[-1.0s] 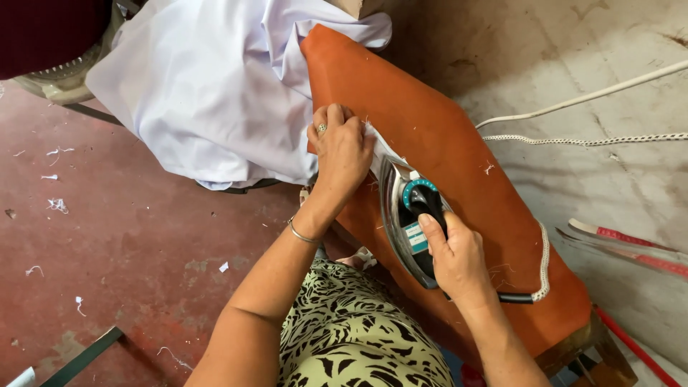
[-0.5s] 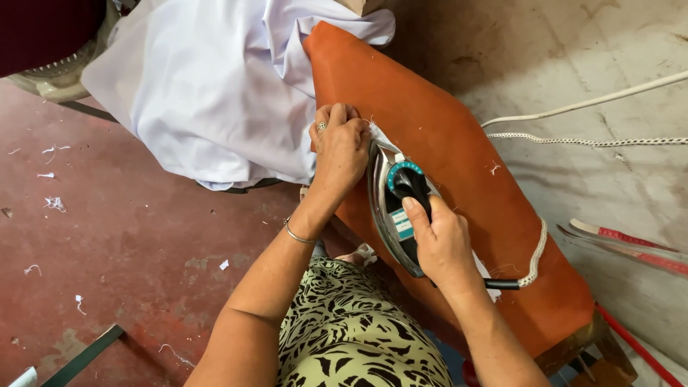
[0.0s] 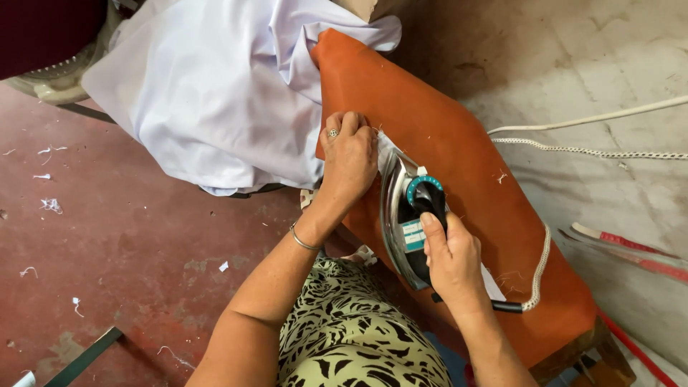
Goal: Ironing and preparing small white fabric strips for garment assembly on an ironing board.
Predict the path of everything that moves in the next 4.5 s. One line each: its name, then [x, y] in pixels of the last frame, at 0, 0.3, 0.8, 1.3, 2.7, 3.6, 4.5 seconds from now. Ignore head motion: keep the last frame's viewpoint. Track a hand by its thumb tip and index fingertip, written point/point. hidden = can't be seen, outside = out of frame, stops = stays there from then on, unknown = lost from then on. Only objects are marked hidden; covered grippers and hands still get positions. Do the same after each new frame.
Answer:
black and silver clothes iron: [415, 221] [407, 213] [414, 235] [555, 319] [575, 329] stops
white fabric strip: [387, 148] [385, 145] [423, 194] [443, 240] [434, 229] [428, 227] [424, 235]
left hand: [374, 141]/[370, 145] [371, 143]/[368, 147] [379, 151]/[364, 148] [409, 170]/[416, 173] [422, 181]/[406, 182] [424, 177]/[413, 172] [441, 220]/[429, 214]
right hand: [426, 211]/[426, 251] [416, 200]/[421, 242] [410, 237]/[425, 258] [576, 323]/[572, 352] [467, 257]/[467, 251] [458, 247]/[465, 247] [471, 269]/[471, 267]

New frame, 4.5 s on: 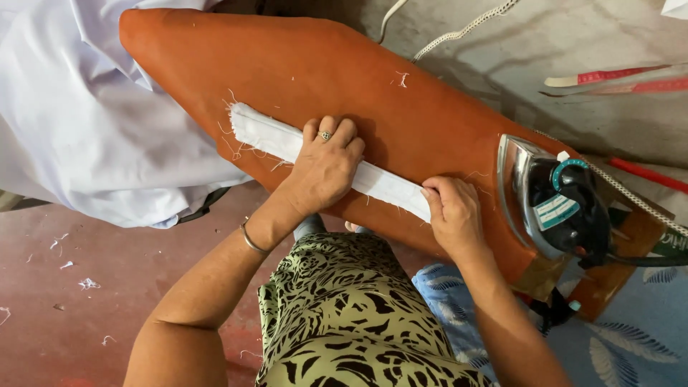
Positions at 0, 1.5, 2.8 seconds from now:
white fabric strip: [359, 175] [334, 161] [343, 161]
left hand: [367, 152]/[353, 151] [410, 245]/[419, 184] [435, 250]/[448, 203]
right hand: [425, 187]/[426, 184] [464, 206]/[466, 203] [574, 198]/[574, 225]

